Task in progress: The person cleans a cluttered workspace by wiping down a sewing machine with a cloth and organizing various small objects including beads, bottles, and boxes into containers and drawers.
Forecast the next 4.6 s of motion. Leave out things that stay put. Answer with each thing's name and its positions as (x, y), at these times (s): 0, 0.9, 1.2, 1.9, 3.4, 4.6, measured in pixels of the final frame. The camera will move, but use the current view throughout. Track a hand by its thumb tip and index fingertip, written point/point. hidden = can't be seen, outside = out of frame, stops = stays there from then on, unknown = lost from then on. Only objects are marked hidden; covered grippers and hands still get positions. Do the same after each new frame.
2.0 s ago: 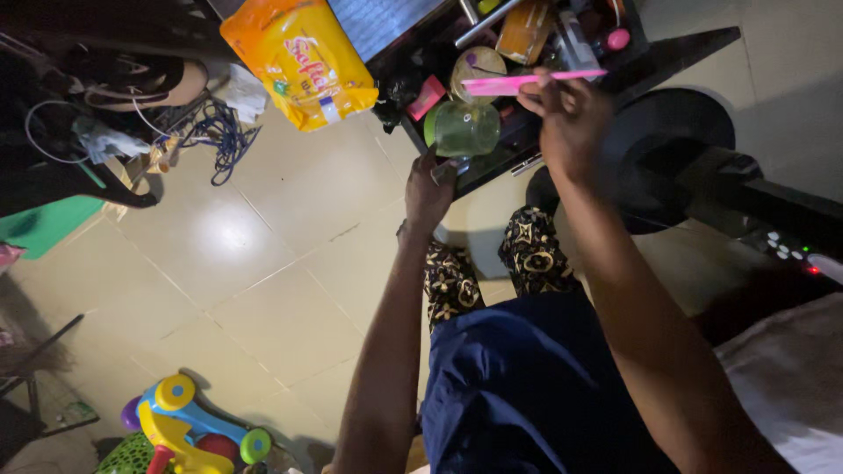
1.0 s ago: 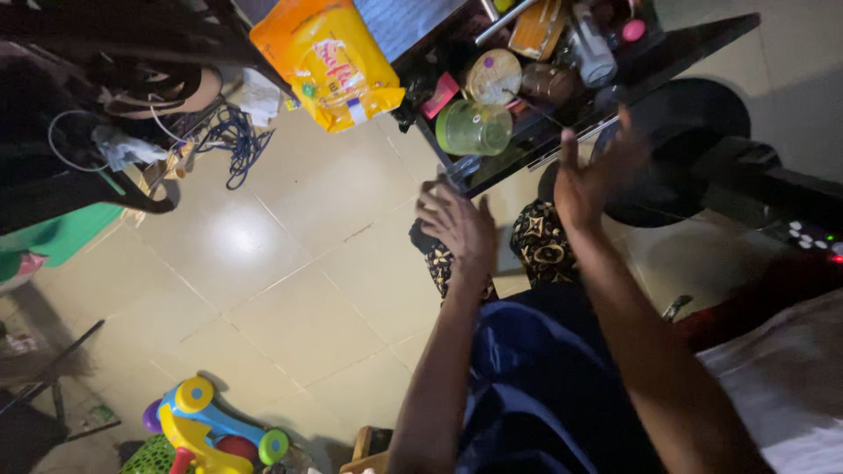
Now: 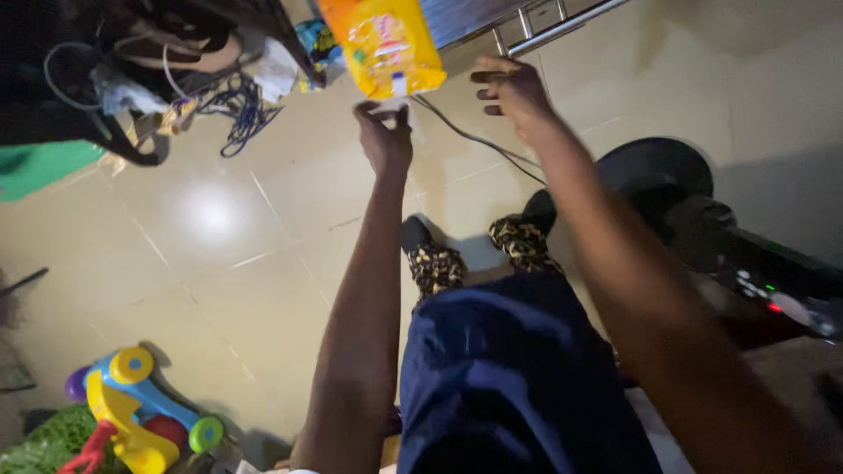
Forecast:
left hand: (402, 114)/(374, 110) outside/(43, 456) outside outside unknown
right hand: (486, 94)/(483, 64) (195, 382)/(203, 352) outside unknown

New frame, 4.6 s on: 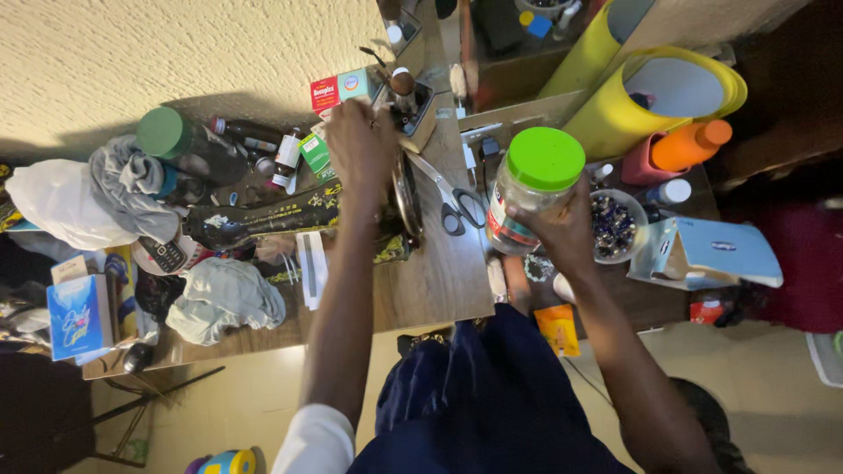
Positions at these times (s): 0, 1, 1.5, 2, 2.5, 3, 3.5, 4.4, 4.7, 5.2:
clear jar with bright green lid: (532, 191) (519, 99) (548, 41) (418, 84) (412, 96) stops
small cream basket of cosmetics: (406, 116) (413, 114) (509, 190) (447, 268) (435, 250) stops
yellow blister pack: hidden hidden (402, 143) (402, 143) (395, 155) (443, 135) (316, 247) (16, 439) (34, 345) (72, 313)
left hand: (383, 111)/(369, 119) (393, 115)/(397, 115) (482, 174)/(465, 167) (429, 263)/(425, 258) (357, 156)/(351, 164) (386, 135)/(383, 136) (270, 271)/(309, 257) (2, 446)/(5, 416) (35, 372)/(48, 364) (72, 337)/(81, 333)
right hand: (509, 213)/(550, 162) (500, 133)/(534, 77) (531, 87)/(575, 14) (410, 122)/(435, 48) (419, 152)/(428, 139) (472, 137)/(473, 130) (359, 233)/(364, 220) (41, 428)/(18, 427) (50, 350)/(62, 340) (70, 316)/(84, 312)

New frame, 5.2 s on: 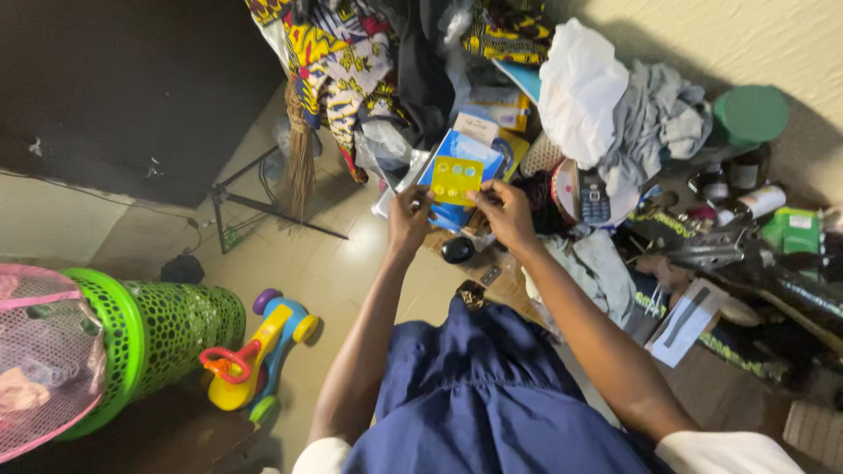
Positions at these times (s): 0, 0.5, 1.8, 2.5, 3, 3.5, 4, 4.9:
small cream basket of cosmetics: (814, 429) (814, 429) (814, 429) (814, 429) (814, 429) outside outside outside
yellow blister pack: (457, 180) (414, 201) hidden hidden hidden hidden hidden hidden
left hand: (431, 193)/(431, 191) (394, 220)/(402, 220) (280, 224)/(323, 215) (597, 387)/(600, 392) outside/(784, 429) outside outside outside
right hand: (470, 191)/(473, 194) (434, 207)/(433, 213) (314, 247)/(316, 236) (627, 451)/(619, 436) outside outside outside outside

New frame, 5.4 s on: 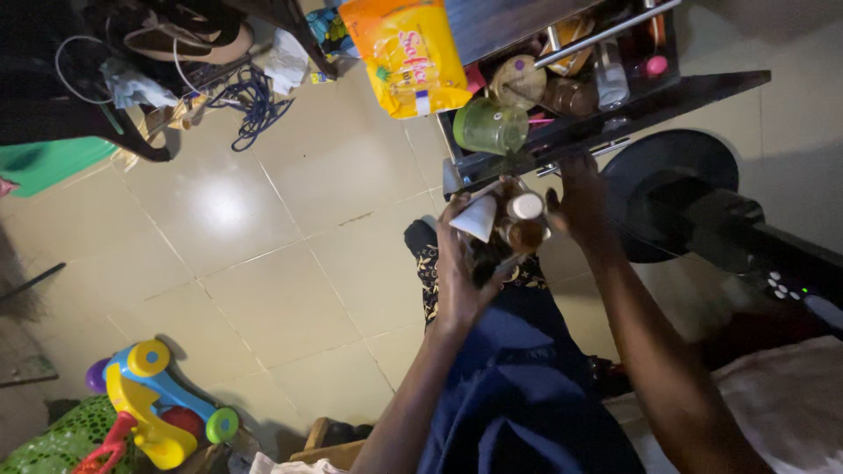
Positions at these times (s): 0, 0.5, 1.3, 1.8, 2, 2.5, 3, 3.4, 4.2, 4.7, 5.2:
dark wooden drawer: (566, 105) (537, 129) (537, 129) (537, 129) (537, 129) (557, 157) (561, 112) (621, 144) (621, 144) hidden hidden
small cream basket of cosmetics: (498, 224) (502, 152) (500, 86) (495, 85) (514, 94) (514, 94) hidden hidden hidden hidden hidden
left hand: (516, 263)/(460, 197) (509, 198)/(474, 136) (485, 172)/(457, 104) (487, 165)/(470, 101) (497, 210)/(470, 147) (480, 221)/(396, 188) (414, 152)/(381, 151) (446, 271)/(445, 262) outside unknown
right hand: (550, 192)/(561, 154) (538, 159)/(534, 127) (516, 109)/(534, 63) (519, 100)/(542, 57) (540, 159)/(564, 138) (579, 182)/(582, 179) (564, 84)/(553, 75) (493, 255)/(482, 253) outside outside outside

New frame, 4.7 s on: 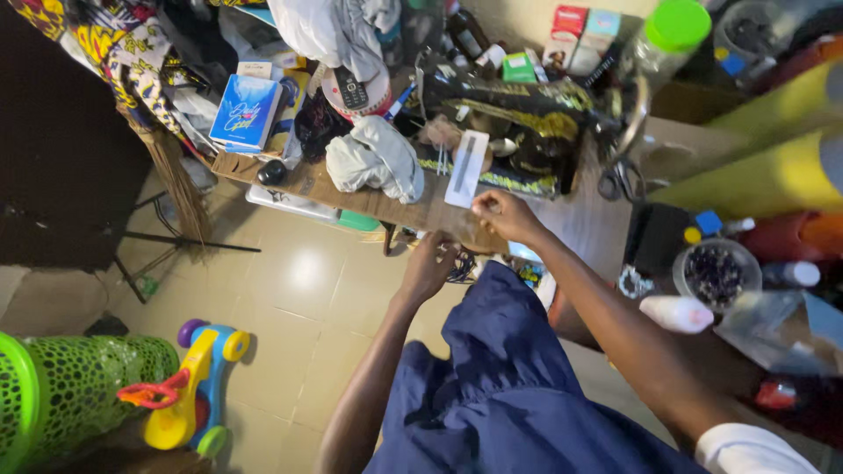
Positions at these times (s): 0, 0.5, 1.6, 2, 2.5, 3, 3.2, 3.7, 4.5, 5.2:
flat white packet with dark strip: (466, 169) (474, 175) (613, 217) (607, 220) (630, 191) (638, 195) stops
black-handled scissors: (618, 174) (618, 174) (618, 174) (664, 164) (646, 190) stops
green medicine box: (519, 68) (519, 68) (519, 68) (519, 68) (519, 68) (519, 68) (528, 66) (553, 60) outside outside
small bottle with white label: (490, 61) (490, 61) (490, 61) (490, 61) (490, 61) (490, 61) (490, 61) (490, 61) (514, 59) (538, 57)
brown bottle with pink cap: (466, 33) (466, 33) (466, 33) (466, 33) (466, 33) (466, 33) (466, 33) (466, 33) (466, 33) (490, 27)
silver blister pack: hidden (556, 83) (556, 83) (556, 83) (556, 83) (556, 83) (558, 75) (564, 53) hidden hidden
left hand: (457, 246)/(452, 238) (459, 200)/(450, 186) (596, 228)/(589, 222) (591, 224)/(578, 221) (618, 204)/(601, 211) (626, 198)/(614, 206) (595, 35)/(600, 47) (563, 54)/(552, 57) (550, 30)/(536, 4) (530, 31)/(487, 38)
right hand: (478, 211)/(480, 206) (474, 201)/(488, 190) (624, 231)/(623, 246) (647, 180)/(689, 159) (634, 198)/(663, 187) (731, 110)/(741, 105) (667, 13)/(665, 16) (557, 93)/(562, 89) (579, 46)/(570, 54) (536, 102)/(518, 91)

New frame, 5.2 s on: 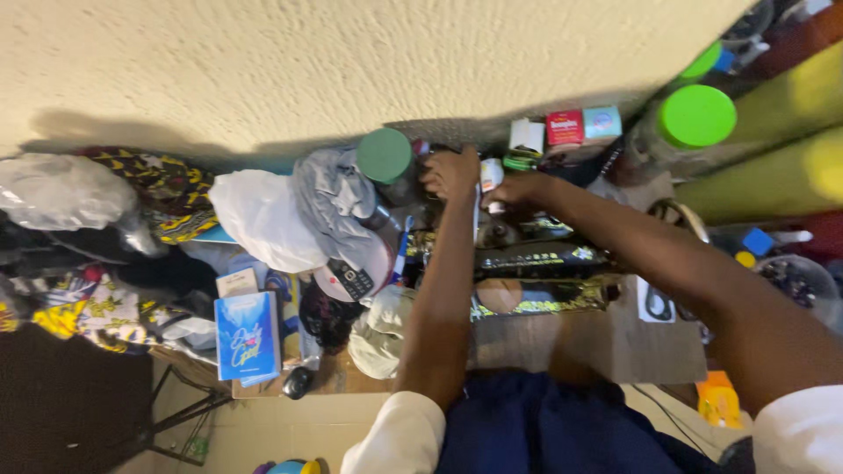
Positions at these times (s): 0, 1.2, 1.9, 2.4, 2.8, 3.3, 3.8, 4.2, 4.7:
small bottle with white label: (491, 179) (494, 155) stops
brown bottle with pink cap: (429, 154) (444, 135) (453, 140) (465, 159) stops
dark bottle with white cap: hidden hidden hidden (450, 179) (433, 177) (447, 178) (439, 162) (435, 167) (444, 169)
white comb: (476, 211) (472, 200) (478, 199) (532, 141) (533, 142) (554, 140) (547, 143) stops
left hand: (473, 146)/(430, 159) (449, 157)/(430, 128) (463, 157)/(447, 124) (446, 159)/(438, 135) (456, 201)/(468, 187) (441, 190)/(444, 171) (433, 166)/(429, 149) (432, 177)/(428, 167) (449, 214)/(453, 211)
right hand: (503, 210)/(481, 205) (483, 218)/(469, 209) (483, 211)/(462, 215) (521, 154)/(526, 145) (530, 143)/(528, 139) (556, 138)/(552, 135) (544, 143)/(545, 136) (541, 142)/(541, 137) (547, 146)/(545, 140)

